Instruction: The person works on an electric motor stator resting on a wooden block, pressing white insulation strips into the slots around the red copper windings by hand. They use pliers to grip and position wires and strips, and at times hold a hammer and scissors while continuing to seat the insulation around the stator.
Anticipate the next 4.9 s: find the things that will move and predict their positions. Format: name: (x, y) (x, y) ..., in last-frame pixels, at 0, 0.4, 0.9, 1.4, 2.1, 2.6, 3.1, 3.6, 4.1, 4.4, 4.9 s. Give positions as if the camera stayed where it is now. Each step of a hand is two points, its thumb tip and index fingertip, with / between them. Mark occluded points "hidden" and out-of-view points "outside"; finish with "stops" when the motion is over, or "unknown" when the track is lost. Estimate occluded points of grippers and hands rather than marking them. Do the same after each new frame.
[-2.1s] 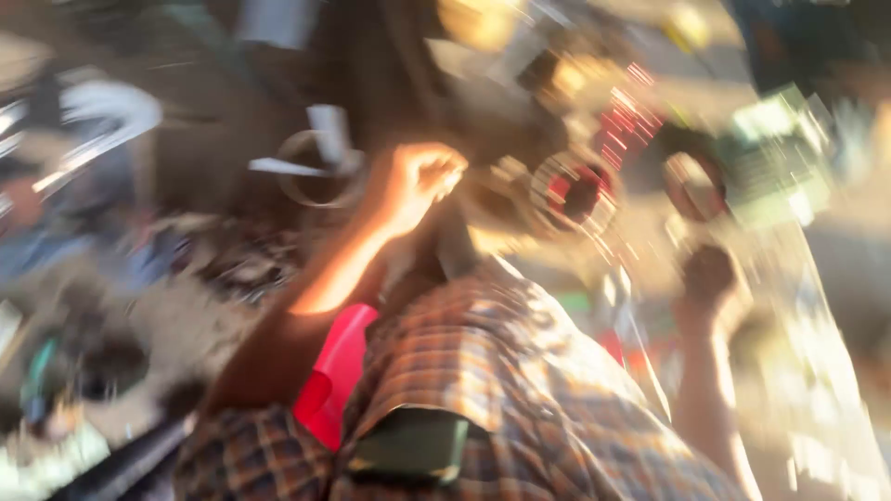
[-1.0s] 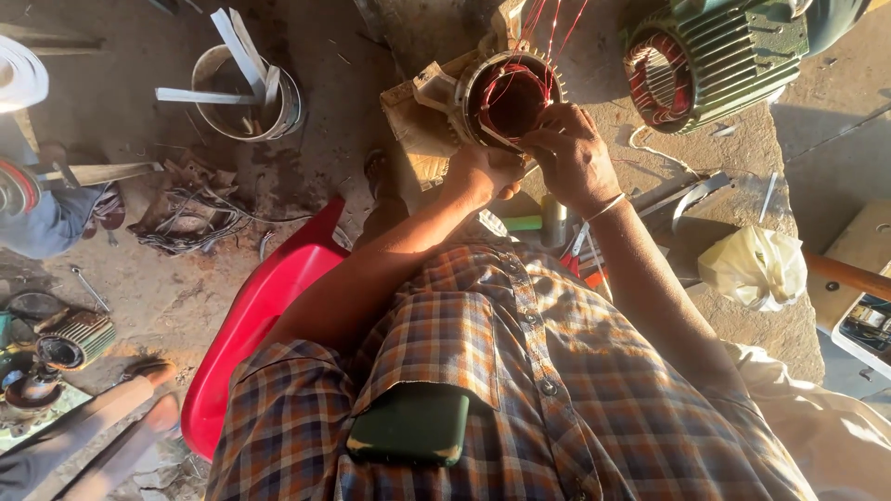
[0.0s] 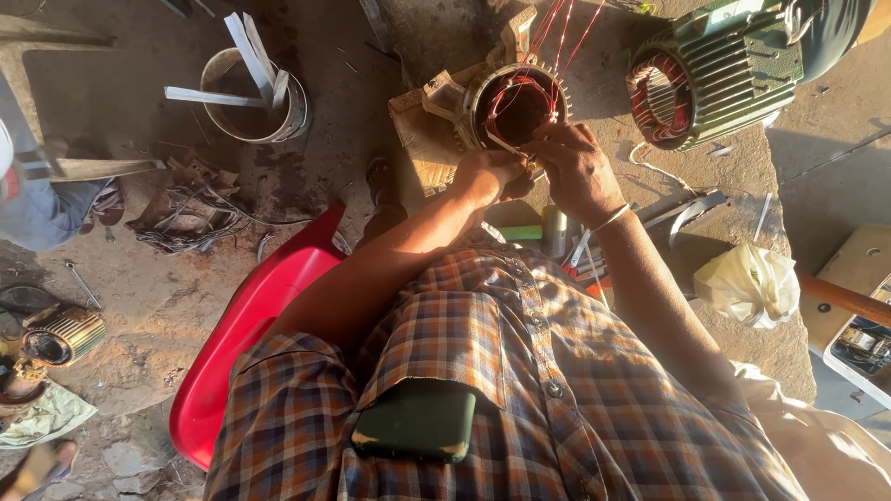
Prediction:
left hand: (521, 163)/(529, 164) (496, 153)/(508, 141) (491, 145)/(502, 148) (508, 137)/(500, 145) (519, 130)/(513, 142) (523, 151)/(518, 157) (514, 154)/(512, 157) (473, 131)/(482, 116) (487, 140)/(491, 134) (479, 146)/(470, 147) (493, 105)/(481, 105)
right hand: (534, 161)/(526, 148) (526, 171)/(520, 146) (513, 154)/(522, 149) (528, 149)/(531, 146) (552, 146)/(555, 143) (540, 155)/(540, 142) (543, 155)/(537, 147) (568, 156)/(568, 142) (544, 150)/(541, 141) (533, 153)/(535, 145) (521, 156)/(516, 144)

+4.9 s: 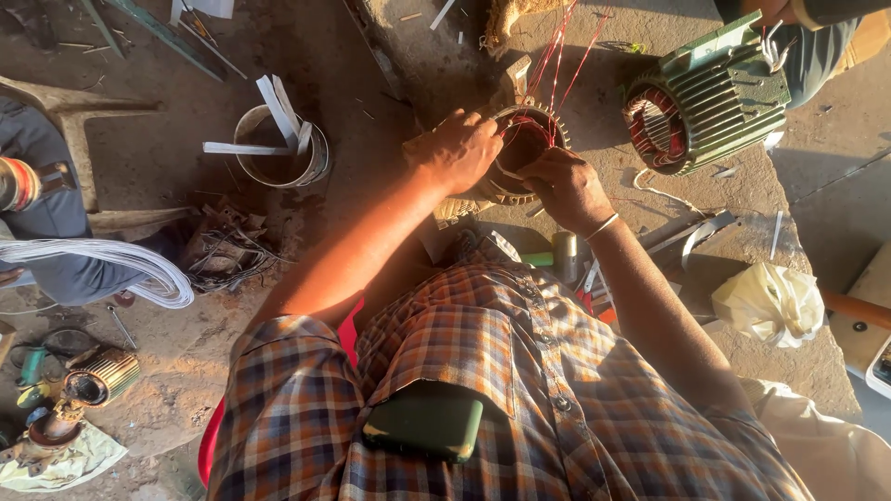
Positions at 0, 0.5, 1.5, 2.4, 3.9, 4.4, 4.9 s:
motor stator with red copper windings: (523, 153) (527, 149) (530, 153) (525, 157) (506, 163) stops
red-handled scissors: (585, 296) (585, 296) (585, 296) (585, 296) (569, 306) (605, 315) (615, 316)
left hand: (498, 138)/(488, 140) (486, 151)/(481, 157) (498, 139)/(492, 144) (513, 181)/(512, 186) (423, 140)/(429, 135) (435, 183)/(443, 173) (439, 178)/(447, 165)
right hand: (527, 183)/(521, 172) (525, 179)/(516, 170) (525, 185)/(522, 176) (544, 179)/(558, 176) (530, 319)/(578, 324) (572, 319)/(630, 310) (593, 313)/(599, 307)

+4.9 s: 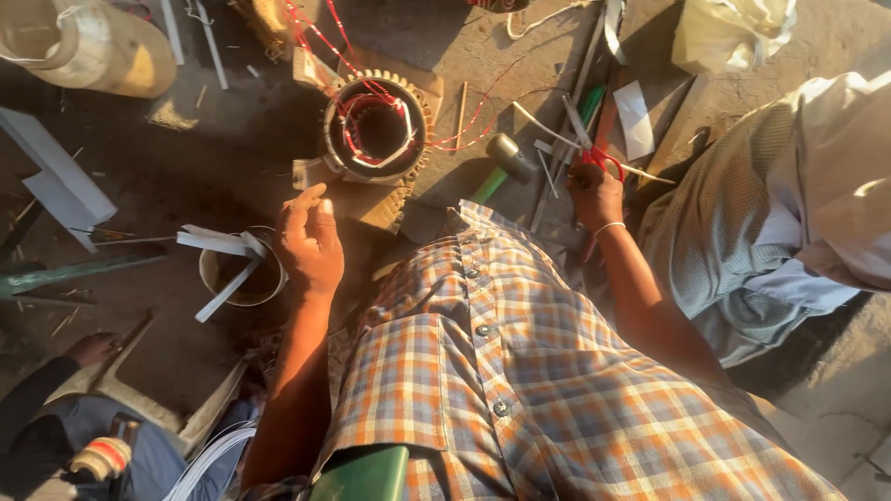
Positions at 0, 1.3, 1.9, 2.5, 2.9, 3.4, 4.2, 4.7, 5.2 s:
motor stator with red copper windings: (376, 128) (361, 138) (363, 133) stops
flat wooden block: (373, 184) (324, 144) (347, 140) stops
left hand: (326, 201)/(322, 185) (335, 50)/(336, 31) (304, 115)/(274, 78) (344, 135)/(331, 118) (402, 144)/(402, 133) (396, 132)/(396, 125) (381, 130)/(375, 113) (368, 160)/(369, 152) (394, 179)/(397, 179)
right hand: (569, 169)/(570, 159) (408, 156)/(417, 127) (416, 134)/(411, 129) (446, 142)/(437, 138) (457, 131)/(447, 128) (434, 124)/(429, 119) (434, 143)/(424, 137) (425, 89)/(426, 91) (433, 209)/(420, 199)

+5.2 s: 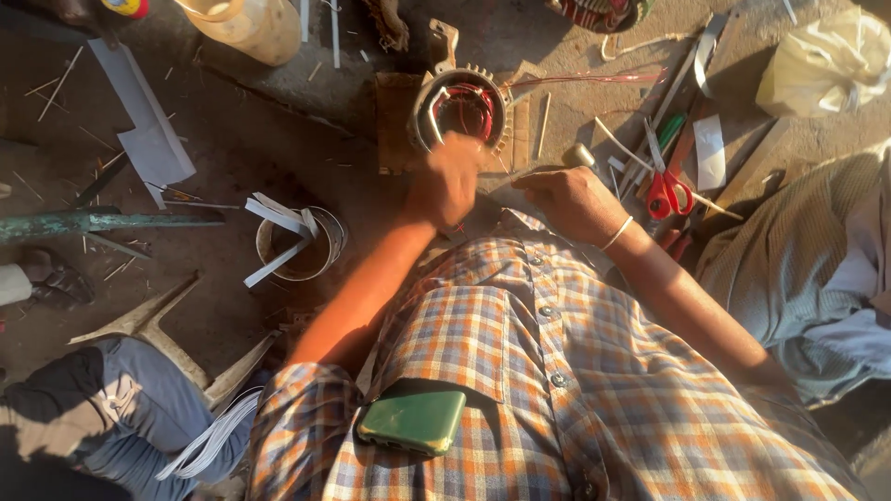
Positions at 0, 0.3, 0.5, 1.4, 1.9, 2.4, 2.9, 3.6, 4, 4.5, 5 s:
left hand: (494, 161)/(494, 162) (511, 121)/(509, 123) (504, 159)/(511, 152) (503, 167)/(507, 164) (478, 171)/(487, 157) (497, 184)/(504, 169) (486, 135)/(499, 126) (492, 141)/(491, 126) (497, 140)/(496, 135) stops
right hand: (527, 192)/(515, 182) (532, 195)/(520, 188) (559, 133)/(546, 129) (564, 136)/(554, 135) (545, 193)/(535, 190) (529, 143)/(517, 138) (544, 177)/(535, 173) (513, 138)/(515, 134) (530, 162)/(534, 143) (530, 149)/(533, 144) (545, 178)/(541, 158)

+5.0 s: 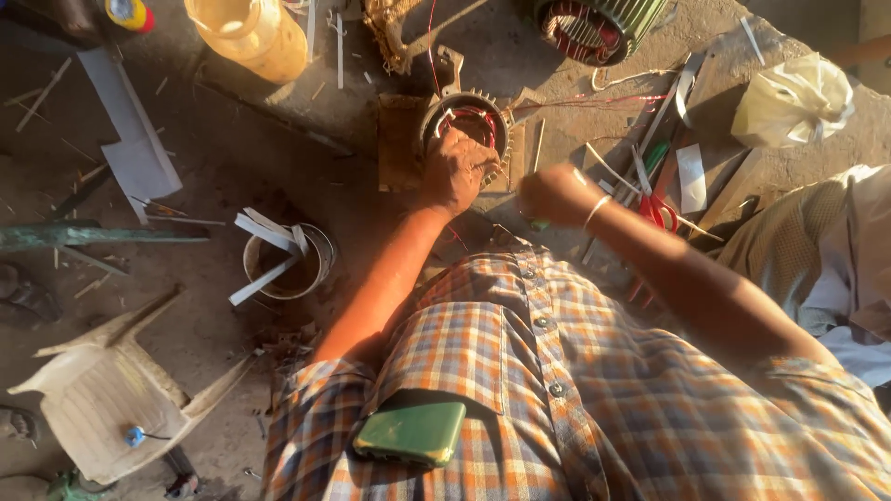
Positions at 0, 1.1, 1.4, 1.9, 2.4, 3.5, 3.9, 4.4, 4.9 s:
right hand: (541, 199)/(537, 180) (580, 197)/(580, 204) (516, 179)/(515, 173) (526, 165)/(524, 164) (536, 178)/(527, 177) (579, 142)/(574, 144) (537, 177)/(531, 171) (537, 169)/(533, 173) (508, 190)/(502, 186)

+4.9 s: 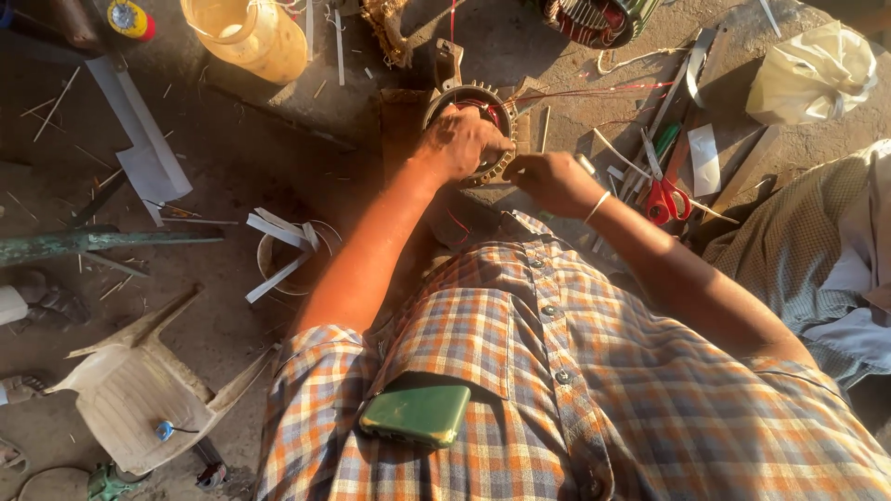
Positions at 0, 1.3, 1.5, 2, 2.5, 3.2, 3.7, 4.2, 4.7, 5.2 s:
red-handled pliers: (664, 257) (664, 257) (664, 257) (664, 257) (667, 251) (668, 264) (622, 239) (531, 196) (529, 195) (530, 205)
left hand: (493, 143)/(519, 143) (491, 171)/(486, 158) (491, 170)/(493, 152) (515, 176)/(519, 171) (486, 188)/(493, 179) (506, 189)/(513, 180) (504, 183)/(506, 180) (500, 180)/(491, 175) (497, 183)/(490, 177) (472, 177)/(474, 166)
right hand: (516, 177)/(510, 173) (532, 184)/(527, 184) (543, 182)/(537, 182) (520, 193)/(514, 200) (634, 244)/(693, 230) (645, 254)/(678, 252) (616, 270)/(606, 266) (554, 231)/(543, 210) (546, 232)/(536, 196) (540, 239)/(533, 221)

